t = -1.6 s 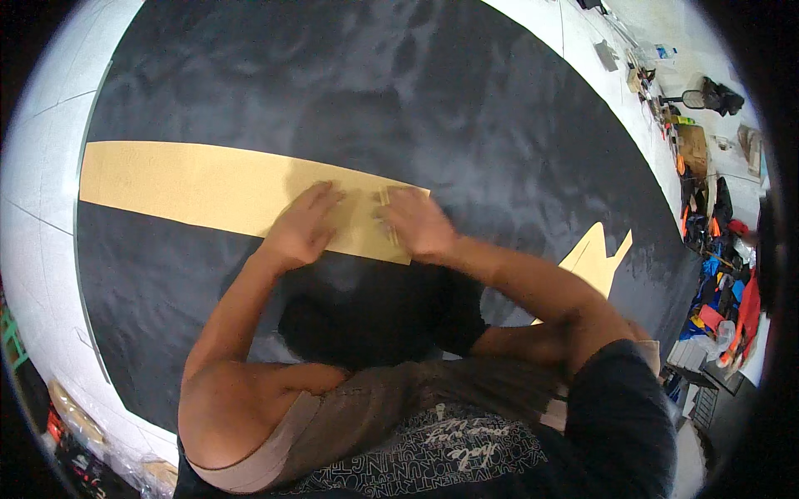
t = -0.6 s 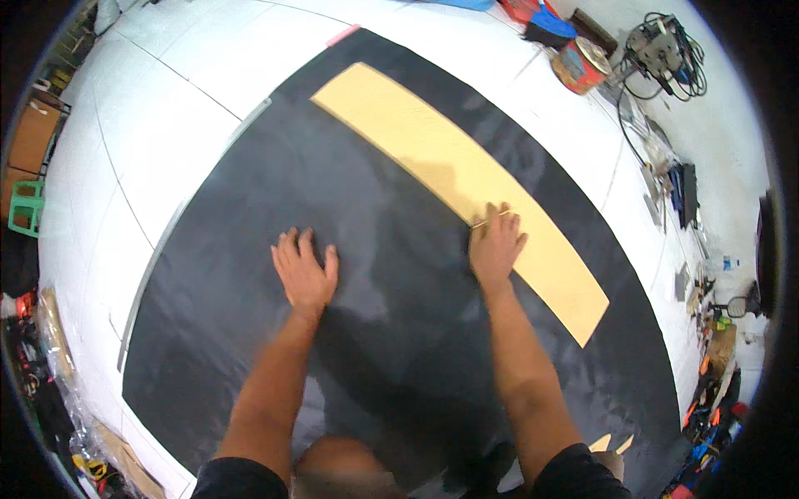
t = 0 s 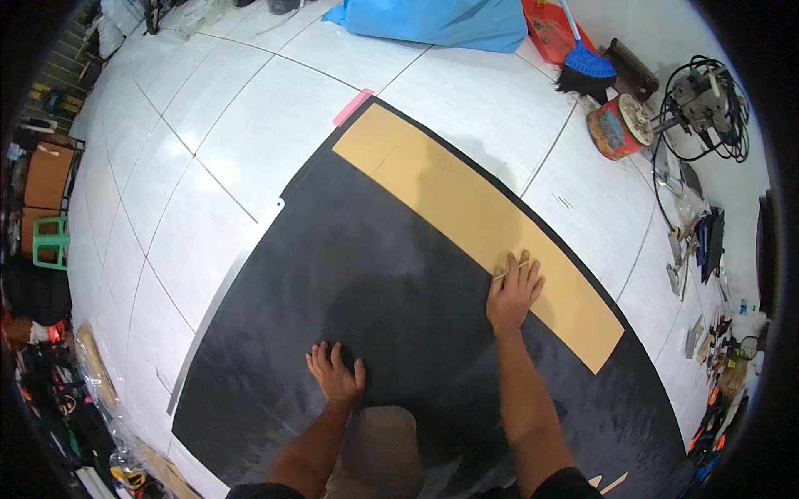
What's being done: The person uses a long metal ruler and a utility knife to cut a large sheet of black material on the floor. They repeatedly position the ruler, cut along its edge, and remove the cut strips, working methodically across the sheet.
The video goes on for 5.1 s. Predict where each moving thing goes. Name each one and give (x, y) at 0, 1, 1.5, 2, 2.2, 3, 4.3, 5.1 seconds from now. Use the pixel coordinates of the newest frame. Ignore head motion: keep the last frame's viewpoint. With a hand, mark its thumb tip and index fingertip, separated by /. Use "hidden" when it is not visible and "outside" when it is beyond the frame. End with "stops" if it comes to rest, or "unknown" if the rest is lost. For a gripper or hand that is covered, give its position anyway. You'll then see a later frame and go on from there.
long tan cardboard pattern strip: (481, 218) (463, 218) (463, 215) (461, 217) (462, 216) (454, 218) (491, 243) (492, 247)
thin yellow pencil-like marking tool: (511, 269) (521, 280) (519, 279) (518, 280) (518, 280) (512, 271) (490, 239) (608, 358)
left hand: (358, 361)/(335, 345) (400, 165)/(382, 141) (400, 165)/(382, 140) (400, 166)/(381, 141) (401, 165)/(381, 140) (386, 164)/(368, 140) (561, 346)/(575, 324) (553, 332)/(577, 316)
right hand: (499, 273)/(513, 256) (507, 280)/(517, 266) (506, 281)/(517, 265) (504, 281)/(517, 265) (505, 282)/(518, 265) (492, 281)/(504, 261) (469, 256)/(487, 238) (608, 364)/(608, 356)

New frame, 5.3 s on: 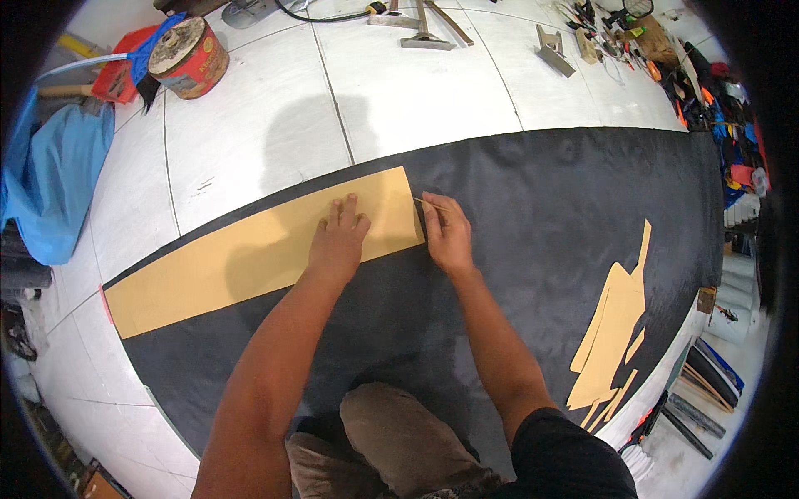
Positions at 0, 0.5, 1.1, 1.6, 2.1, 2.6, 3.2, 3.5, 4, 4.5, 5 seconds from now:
long tan cardboard pattern strip: (246, 257) (248, 258) (246, 257) (237, 267) (224, 245) stops
long metal ruler: (181, 438) (181, 438) (181, 438) (181, 438) (195, 457) (200, 444) (197, 434) (217, 447) (338, 452) (370, 442) (439, 409)
thin yellow pencil-like marking tool: (428, 202) (422, 208) (430, 223) (330, 315) (267, 351) (282, 349) (190, 361) (240, 366) (455, 429) (458, 446) (460, 459)
left hand: (353, 244)/(369, 211) (353, 244)/(389, 213) (355, 253)/(391, 214) (256, 315)/(238, 295) (194, 421)/(183, 424) (230, 413)/(213, 413) (206, 409)/(195, 406) (230, 413)/(218, 401) (250, 416)/(230, 408) (307, 422)/(322, 410) (417, 408)/(431, 394)
right hand: (430, 206)/(427, 196) (425, 211)/(423, 203) (434, 227)/(432, 216) (327, 339)/(319, 327) (273, 364)/(262, 353) (285, 363)/(276, 354) (201, 386)/(190, 376) (243, 394)/(237, 382) (444, 442)/(442, 427) (464, 478)/(472, 469) (453, 488)/(462, 484)

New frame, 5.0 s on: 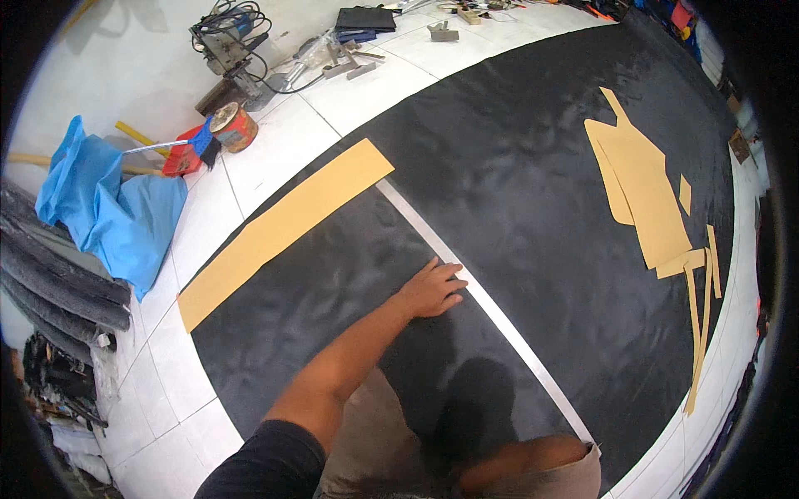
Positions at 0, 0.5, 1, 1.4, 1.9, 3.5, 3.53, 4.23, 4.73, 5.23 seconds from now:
long metal ruler: (492, 309) (465, 248) (460, 223) (468, 223) (493, 235) (486, 231) (488, 232) (487, 231) (456, 201) (415, 160)
thin yellow pencil-like marking tool: (560, 383) (574, 404) (569, 396) (571, 398) (569, 396) (572, 395) (572, 393) (571, 397) (598, 313) (395, 131)
left hand: (459, 301)/(466, 282) (417, 211)/(412, 199) (401, 186)/(370, 152) (399, 185)/(374, 148) (394, 180)/(371, 148) (393, 172)/(374, 151) (394, 175)/(373, 149) (394, 184)/(370, 148) (403, 188)/(375, 155) (412, 193)/(379, 154)
right hand: (582, 450)/(591, 440) (559, 415)/(567, 403) (553, 408)/(562, 394) (554, 406)/(564, 390) (551, 406)/(560, 391) (553, 409)/(564, 391) (553, 408)/(564, 390) (552, 410)/(563, 391) (579, 332)/(585, 312) (396, 127)/(396, 128)

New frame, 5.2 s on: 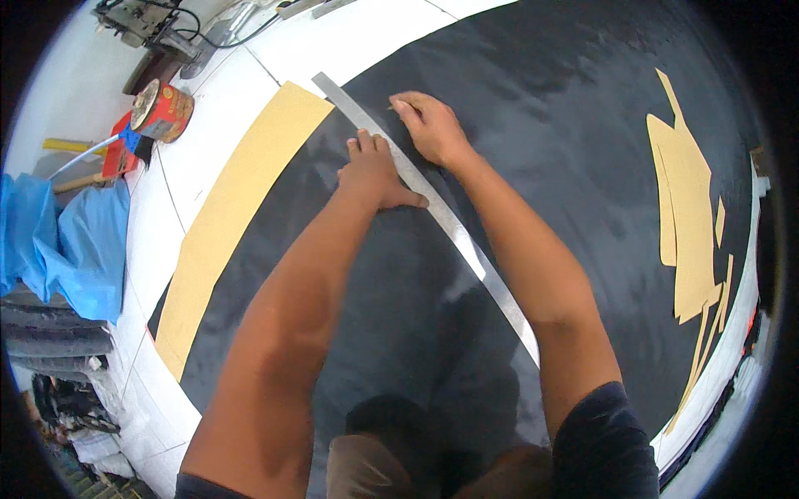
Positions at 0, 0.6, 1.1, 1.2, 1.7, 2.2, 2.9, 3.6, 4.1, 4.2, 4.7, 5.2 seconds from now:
long metal ruler: (447, 220) (431, 199) (456, 232) (460, 236) (463, 250) (457, 232) (489, 290) (552, 423) (564, 427) (568, 429) (560, 423) (561, 422)
thin yellow pencil-like marking tool: (396, 107) (349, 83) (408, 155) (451, 203) (551, 361) (379, 102) (552, 379) (572, 466) (581, 460) (585, 460) (584, 470) (584, 467)
left hand: (422, 207)/(369, 137) (426, 208)/(380, 136) (423, 208)/(373, 136) (426, 206)/(375, 133) (416, 202)/(368, 134) (420, 204)/(374, 131) (410, 205)/(361, 135) (510, 398)/(506, 354) (500, 394)/(516, 357) (508, 388)/(516, 352) (511, 357)/(490, 321) (513, 355)/(494, 321)
right hand: (398, 103)/(397, 99) (348, 82)/(347, 82) (412, 158)/(409, 154) (457, 206)/(453, 200) (549, 367)/(548, 356) (380, 122)/(378, 120) (534, 396)/(539, 382) (566, 467)/(572, 463) (576, 461)/(583, 457) stops

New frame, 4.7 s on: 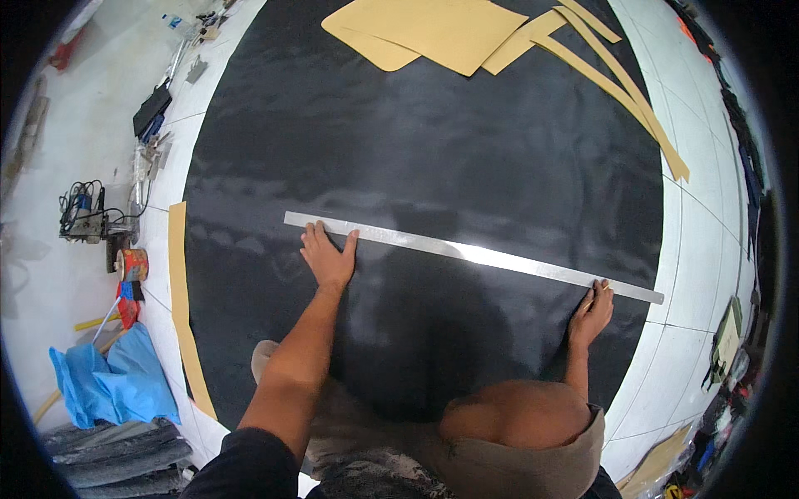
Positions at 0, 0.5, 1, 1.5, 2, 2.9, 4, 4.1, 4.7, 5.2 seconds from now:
long metal ruler: (481, 254) (482, 253) (489, 255) (513, 261) (514, 259) (512, 258) (480, 252) (486, 252) (511, 258) (514, 258)
right hand: (591, 292)/(598, 282) (593, 292)/(599, 282) (595, 295)/(603, 285) (597, 298)/(605, 287) (596, 296)/(604, 285) (598, 295)/(608, 283) (607, 297)/(616, 284) (607, 298)/(616, 285) (601, 297)/(609, 285) (600, 296)/(608, 285)

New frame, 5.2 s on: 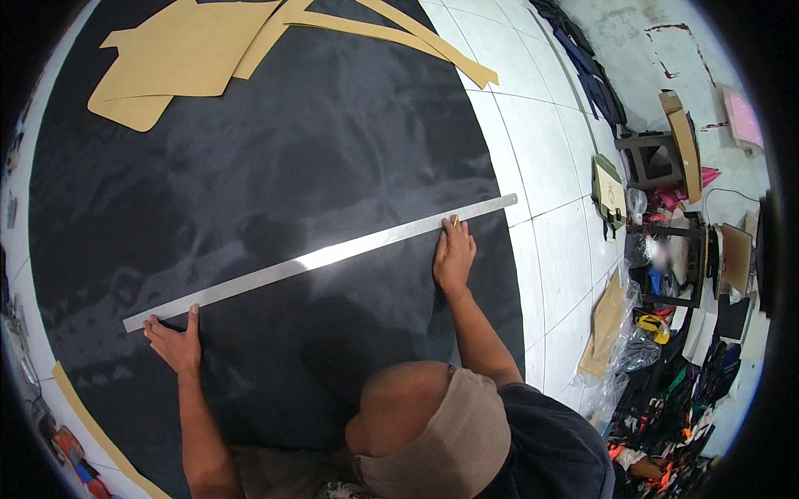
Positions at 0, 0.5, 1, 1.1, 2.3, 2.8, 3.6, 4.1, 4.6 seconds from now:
long metal ruler: (333, 253) (333, 254) (329, 254) (334, 254) (327, 257) (319, 260) (287, 269) (336, 250) (273, 271)
thin yellow pencil-like marking tool: (456, 222) (454, 221) (472, 215) (506, 202) (501, 202) (458, 214) (309, 256) (168, 304) (299, 250)
right hand: (443, 236)/(447, 221) (443, 236)/(447, 221) (467, 225)/(472, 211) (500, 203)/(500, 199) (494, 195)/(495, 197) (445, 213)/(446, 213) (300, 264)/(299, 257) (174, 308)/(168, 303) (298, 257)/(294, 250)

